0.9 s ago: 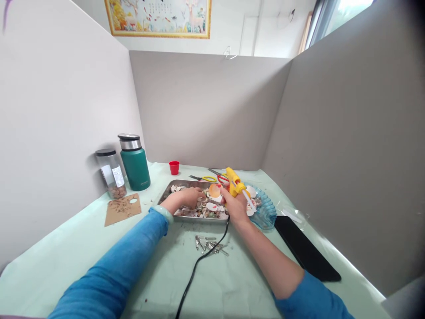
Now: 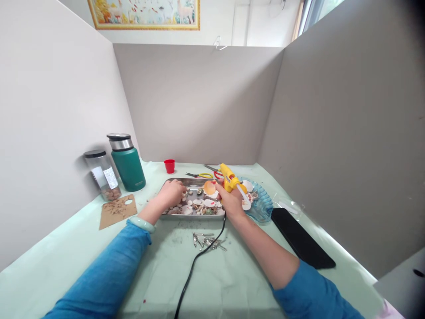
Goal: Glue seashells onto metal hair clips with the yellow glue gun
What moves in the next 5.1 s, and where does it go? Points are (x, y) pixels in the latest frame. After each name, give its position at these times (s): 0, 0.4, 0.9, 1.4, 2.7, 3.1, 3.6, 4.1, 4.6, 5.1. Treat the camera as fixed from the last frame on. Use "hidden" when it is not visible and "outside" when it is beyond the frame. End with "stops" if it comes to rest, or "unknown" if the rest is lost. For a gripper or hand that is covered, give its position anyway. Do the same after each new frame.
orange scallop shell: (209, 188) (209, 188) (209, 188) (210, 189) (209, 189) (208, 191) (207, 188) (208, 190) (208, 191) (199, 184)

